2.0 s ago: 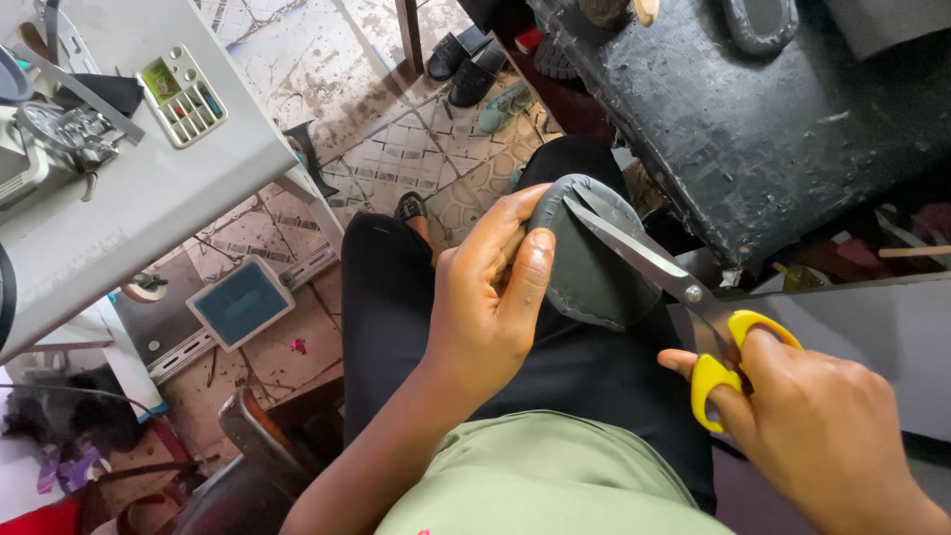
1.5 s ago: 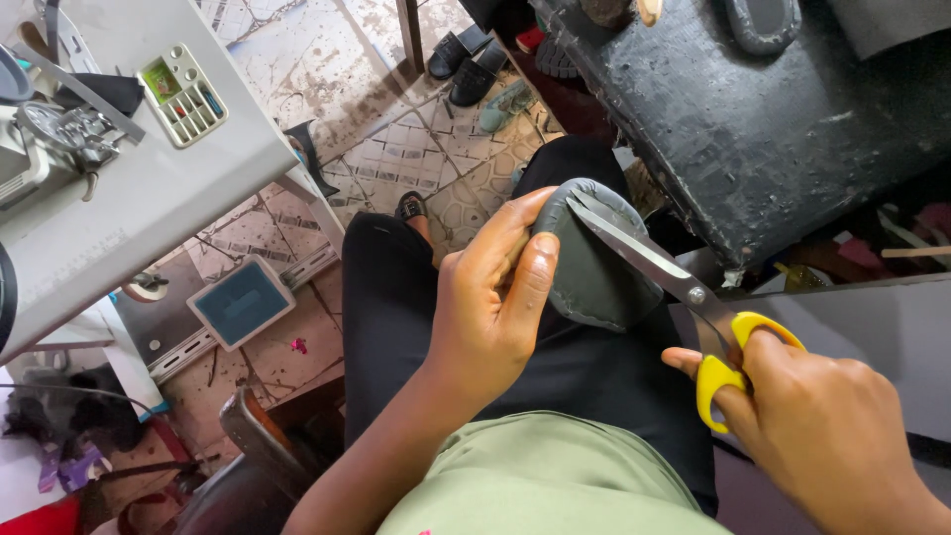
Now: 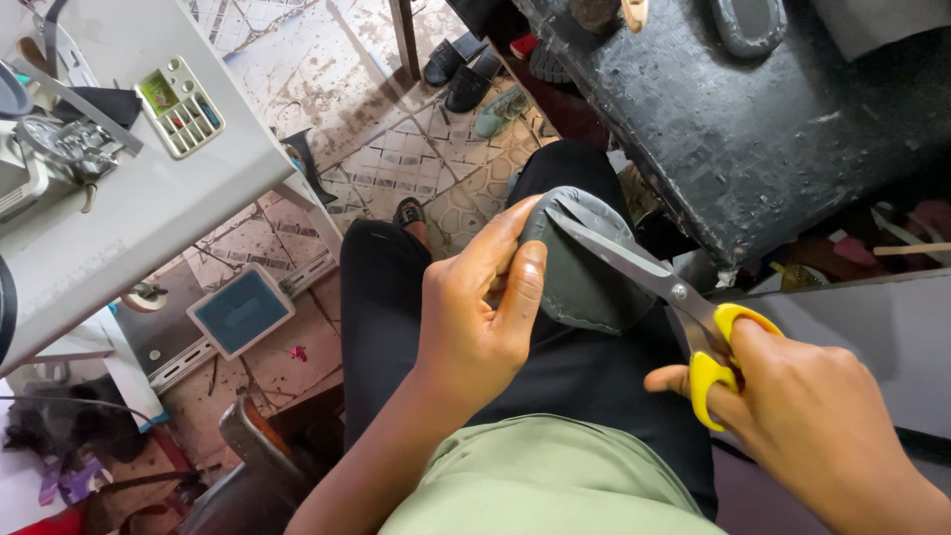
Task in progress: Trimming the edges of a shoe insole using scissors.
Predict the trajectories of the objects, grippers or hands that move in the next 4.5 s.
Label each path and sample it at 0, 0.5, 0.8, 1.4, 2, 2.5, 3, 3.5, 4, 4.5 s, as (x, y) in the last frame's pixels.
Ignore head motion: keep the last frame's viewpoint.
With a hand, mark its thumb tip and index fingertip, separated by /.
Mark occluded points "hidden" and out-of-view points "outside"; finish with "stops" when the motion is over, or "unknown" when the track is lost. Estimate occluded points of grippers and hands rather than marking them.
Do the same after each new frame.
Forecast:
yellow-handled scissors: (679, 293) (699, 304) (696, 303) (665, 297) (693, 298) (711, 306) (721, 288) (654, 302) (624, 299) (636, 302)
dark grey shoe insole: (584, 267) (594, 273) (598, 273) (586, 275) (592, 274) (601, 275) (596, 265) (578, 262) (563, 266) (561, 259)
left hand: (540, 246)/(548, 200) (554, 258)/(549, 204) (557, 263)/(554, 204) (545, 251)/(548, 200) (551, 253)/(550, 207) (562, 267)/(555, 211) (552, 251)/(555, 209) (524, 240)/(540, 185) (499, 216)/(528, 198) (508, 231)/(523, 200)
right hand: (708, 373)/(739, 357) (729, 391)/(777, 385) (729, 388)/(769, 384) (671, 378)/(709, 351) (697, 383)/(779, 390) (763, 402)/(806, 388) (732, 377)/(738, 368) (647, 387)/(671, 382) (624, 386)/(650, 364) (649, 393)/(677, 373)

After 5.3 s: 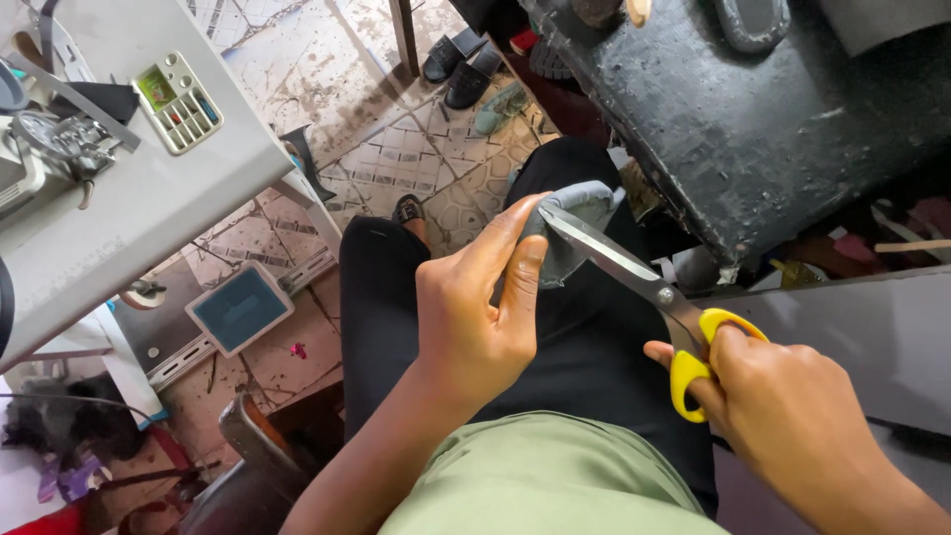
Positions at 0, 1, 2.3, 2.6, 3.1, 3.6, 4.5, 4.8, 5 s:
yellow-handled scissors: (664, 296) (663, 292) (670, 284) (671, 288) (667, 299) (660, 292) (644, 296) (630, 286) (614, 298)
dark grey shoe insole: (565, 241) (576, 232) (597, 252) (597, 253) (602, 253) (595, 251) (578, 225) (572, 260) (571, 262)
left hand: (539, 234)/(541, 192) (564, 245)/(556, 204) (546, 237)/(555, 203) (545, 237)/(553, 204) (549, 245)/(556, 209) (549, 244)/(552, 209) (522, 237)/(527, 200) (506, 260)/(517, 237) (500, 261)/(519, 235)
right hand: (692, 378)/(733, 376) (661, 366)/(716, 360) (681, 358)/(718, 353) (677, 366)/(729, 367) (680, 379)/(726, 368) (679, 367)/(716, 360) (646, 374)/(665, 366) (634, 371)/(638, 372) (624, 373)/(631, 368)

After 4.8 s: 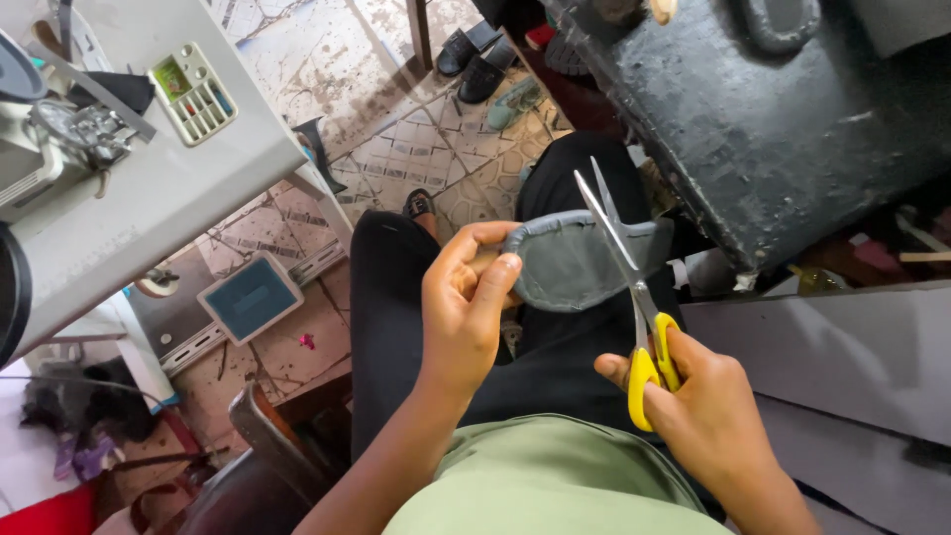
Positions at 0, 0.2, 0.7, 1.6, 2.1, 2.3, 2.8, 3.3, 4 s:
yellow-handled scissors: (637, 287) (622, 298) (636, 286) (622, 312) (628, 326) (637, 325) (641, 312) (650, 308) (628, 305)
dark grey shoe insole: (580, 260) (579, 262) (571, 250) (577, 242) (576, 228) (576, 225) stops
left hand: (513, 259)/(525, 236) (507, 260)/(527, 234) (515, 262)/(526, 235) (527, 253)/(534, 216) (534, 254)/(533, 210) (533, 257)/(538, 211) (533, 254)/(532, 210) (524, 250)/(522, 205) (525, 256)/(521, 212)
right hand: (641, 372)/(645, 373) (630, 375)/(638, 369) (630, 367)/(624, 355) (637, 391)/(638, 371) (633, 403)/(654, 395) (638, 400)/(662, 391) (655, 382)/(680, 386) (657, 376)/(676, 367) (624, 383)/(649, 362)

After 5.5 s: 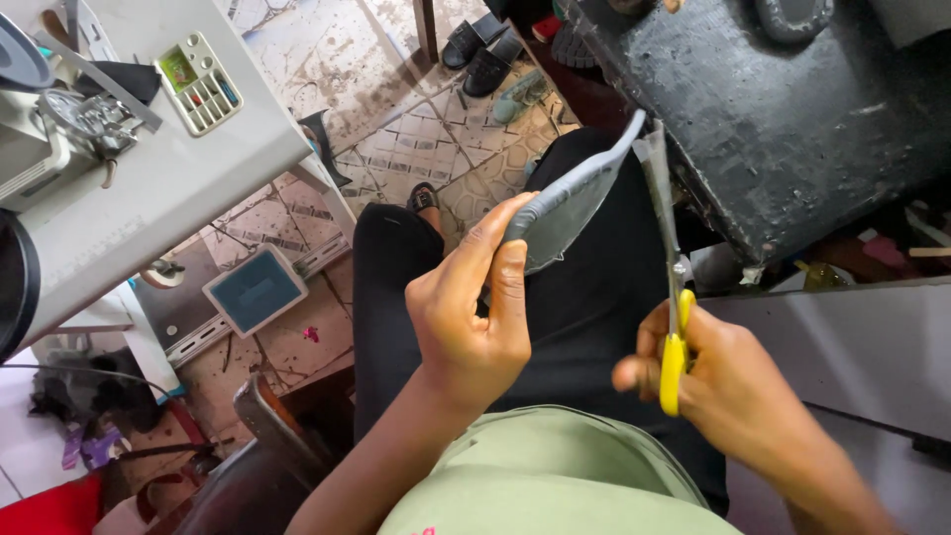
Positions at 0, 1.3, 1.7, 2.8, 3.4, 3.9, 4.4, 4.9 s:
yellow-handled scissors: (676, 272) (627, 313) (628, 304) (649, 305) (640, 305) (646, 294) (664, 303) (680, 308)
dark grey shoe insole: (566, 213) (562, 228) (560, 225) (562, 235) (572, 234) stops
left hand: (519, 239)/(516, 199) (524, 246)/(523, 201) (518, 244)/(518, 202) (520, 250)/(523, 208) (528, 242)/(523, 205) (529, 243)/(527, 206) (534, 244)/(536, 206) (540, 249)/(543, 214)
right hand: (621, 359)/(647, 359) (622, 383)/(657, 382) (643, 368)/(667, 379) (665, 380)/(698, 372) (655, 381)/(680, 370) (664, 353)/(686, 358) (677, 378)/(710, 372) (729, 391)/(756, 383)

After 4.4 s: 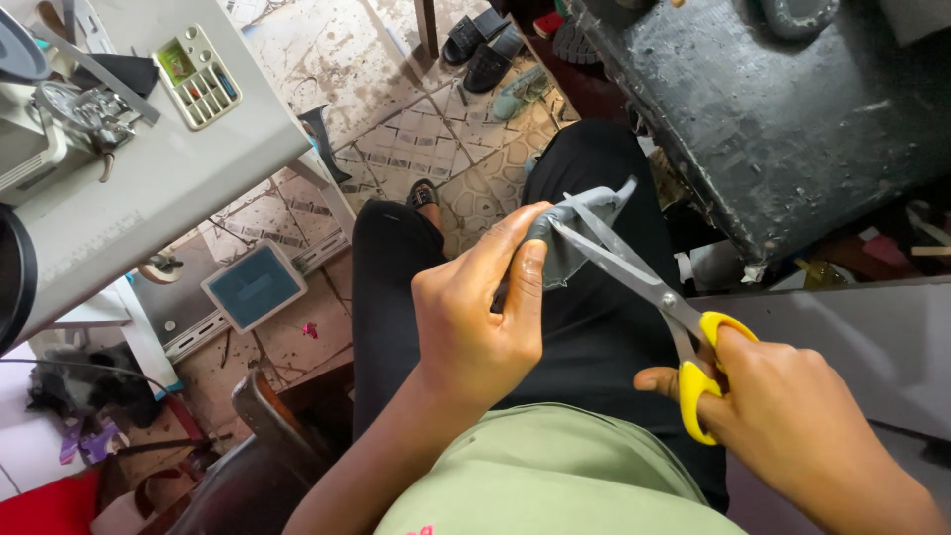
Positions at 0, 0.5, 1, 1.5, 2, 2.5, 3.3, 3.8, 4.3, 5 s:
yellow-handled scissors: (667, 300) (684, 306) (688, 304) (666, 304) (669, 303) (663, 299) (660, 289) (666, 295) (665, 289) (670, 287)
right hand: (680, 375)/(713, 370) (731, 389)/(759, 381) (669, 398)/(700, 386) (673, 365)/(721, 377) (681, 371)/(721, 376) (683, 367)/(716, 372) (677, 358)/(718, 355) (657, 353)/(719, 356) (664, 345)/(718, 357) (687, 348)/(723, 349)

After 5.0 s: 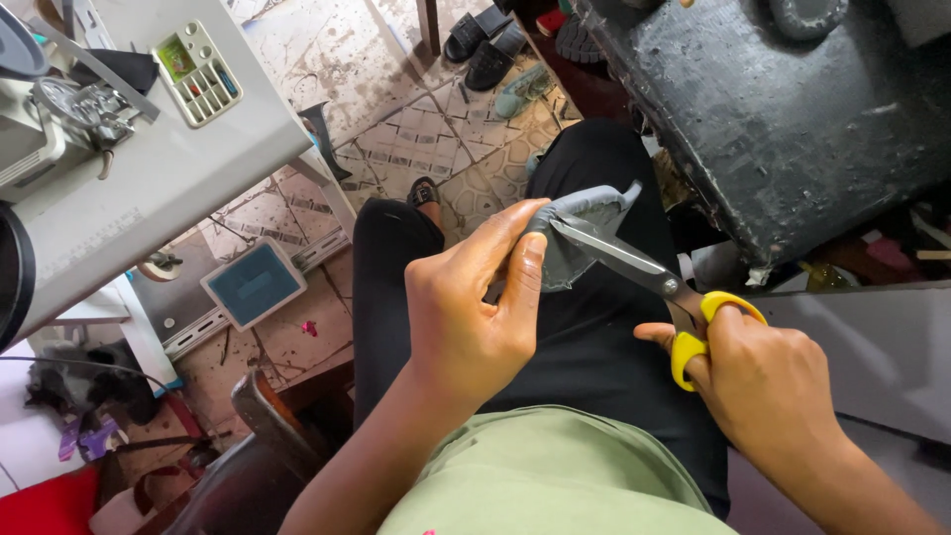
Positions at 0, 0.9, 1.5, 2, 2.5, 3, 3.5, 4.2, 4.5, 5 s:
yellow-handled scissors: (670, 287) (664, 290) (670, 286) (675, 288) (667, 283) (685, 276) (633, 292) (807, 141) (833, 154) (774, 174)
dark grey shoe insole: (576, 235) (577, 234) (577, 236) (579, 237) (580, 235) (578, 237) (578, 232) (601, 302) (615, 309) (621, 327)
left hand: (537, 235)/(539, 199) (538, 235)/(537, 199) (535, 235)/(535, 198) (541, 238)/(541, 200) (539, 233)/(540, 197) (538, 231)/(539, 196) (524, 230)/(530, 195) (605, 200)/(622, 195) (629, 206)/(636, 203) (657, 231)/(655, 220)
right hand: (687, 348)/(723, 350) (680, 351)/(722, 358) (669, 349)/(729, 354) (680, 346)/(736, 358) (689, 359)/(731, 355) (647, 358)/(668, 366) (634, 358)/(654, 356) (671, 217)/(658, 220) (683, 225)/(668, 232) (667, 251)/(672, 262)

